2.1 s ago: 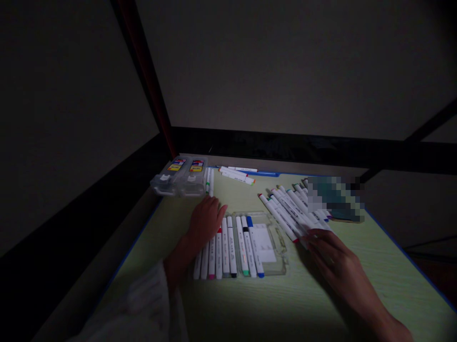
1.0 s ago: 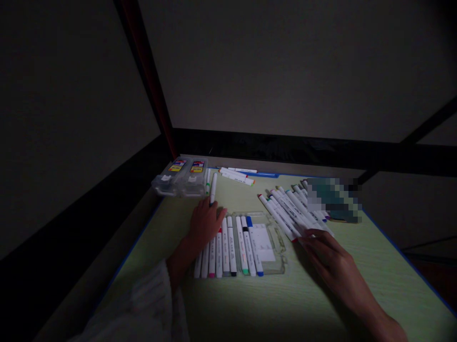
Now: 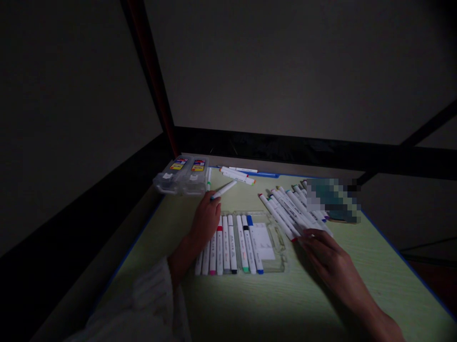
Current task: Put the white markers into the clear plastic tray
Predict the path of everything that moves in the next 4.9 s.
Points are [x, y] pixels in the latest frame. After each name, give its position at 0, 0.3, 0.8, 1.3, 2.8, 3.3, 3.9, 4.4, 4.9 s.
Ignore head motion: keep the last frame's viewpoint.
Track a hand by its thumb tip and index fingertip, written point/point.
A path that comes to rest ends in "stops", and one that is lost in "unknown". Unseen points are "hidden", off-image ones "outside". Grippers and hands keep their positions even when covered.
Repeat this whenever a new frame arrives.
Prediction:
white marker with teal ends: [224, 190] [230, 196] [244, 200] [263, 214] [268, 237] [266, 239] [262, 240] [263, 247] [266, 247]
left hand: [218, 203]/[223, 201] [219, 201]/[226, 199] [227, 201]/[227, 198] [235, 207]/[235, 207] [244, 215]/[238, 215] [244, 213]/[238, 214] [244, 214]/[241, 205] [245, 217]/[239, 213] [248, 223]/[250, 210]
right hand: [305, 249]/[297, 241] [305, 249]/[297, 241] [306, 250]/[297, 241] [309, 251]/[301, 241] [300, 267]/[291, 252] [300, 271]/[289, 266] [291, 277]/[286, 285] [286, 281]/[281, 288] [282, 287]/[277, 278]

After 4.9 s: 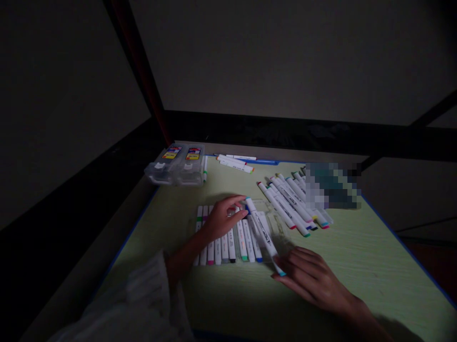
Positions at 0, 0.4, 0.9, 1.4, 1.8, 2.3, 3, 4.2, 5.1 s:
left hand: [246, 212]/[248, 199] [245, 216]/[252, 200] [249, 219]/[256, 206] [251, 223]/[256, 205] [250, 222]/[257, 205] [251, 223]/[262, 211] [251, 225]/[261, 210] [252, 226]/[262, 210] [250, 223]/[261, 212]
right hand: [281, 276]/[276, 267] [273, 276]/[265, 255] [269, 277]/[259, 250] [267, 275]/[257, 249] [266, 274]/[255, 248] [266, 271]/[254, 245] [269, 270]/[257, 253] stops

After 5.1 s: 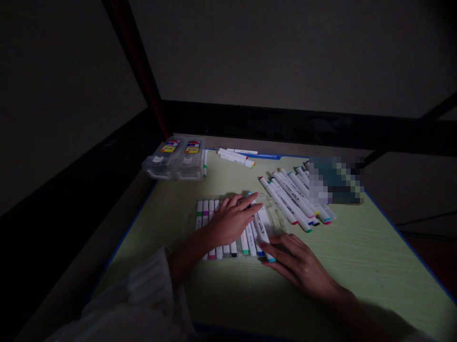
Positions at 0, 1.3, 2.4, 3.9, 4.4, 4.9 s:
white marker with teal ends: [261, 229] [283, 202] [281, 197] [285, 199] stops
left hand: [251, 218]/[263, 207] [250, 218]/[255, 197] [250, 218]/[255, 202] stops
right hand: [270, 263]/[258, 246] [289, 239]/[282, 227] [299, 228]/[290, 214] [292, 235]/[284, 227] [291, 235]/[290, 240] [286, 237]/[294, 250]

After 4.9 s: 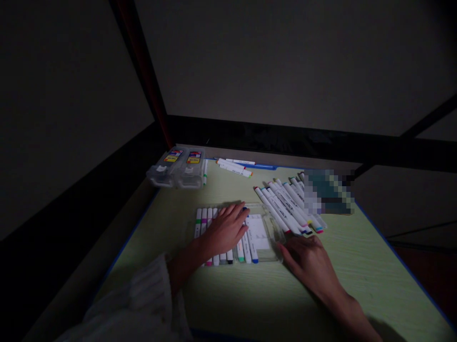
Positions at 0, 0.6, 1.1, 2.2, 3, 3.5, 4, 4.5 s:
white marker with green band: [206, 172] [206, 172] [206, 172] [205, 172] [209, 175] [212, 177] [217, 175] [232, 168]
left hand: [247, 228]/[250, 213] [247, 228]/[251, 213] [226, 202]/[222, 188] [223, 188]/[218, 178] [219, 186]/[218, 188] [217, 181]/[219, 181] [219, 185]/[220, 178] [228, 182]/[233, 179]

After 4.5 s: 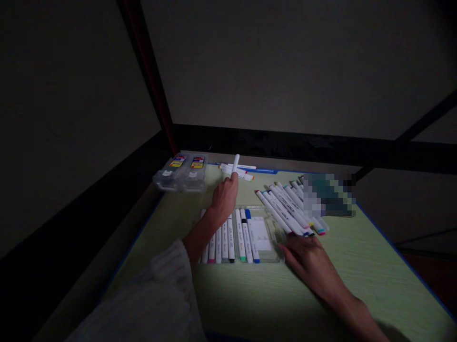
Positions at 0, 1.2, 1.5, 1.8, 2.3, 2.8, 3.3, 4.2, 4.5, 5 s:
white marker with green band: [234, 171] [258, 189] [262, 195] [271, 209] [278, 225] [276, 227] [266, 226] [260, 231] stops
left hand: [230, 185]/[235, 182] [242, 193]/[246, 191] [247, 199]/[243, 202] [254, 210]/[246, 210] [261, 219]/[251, 218] [257, 217]/[250, 216] [258, 216]/[253, 205] [258, 219]/[253, 209] stops
right hand: [281, 248]/[285, 257] [283, 248]/[284, 254] [289, 246]/[288, 248] [297, 241]/[299, 230] [300, 240]/[298, 234] [297, 240]/[295, 245] [283, 253]/[284, 258] [275, 262]/[262, 253] [274, 263]/[258, 253] [272, 266]/[256, 258]

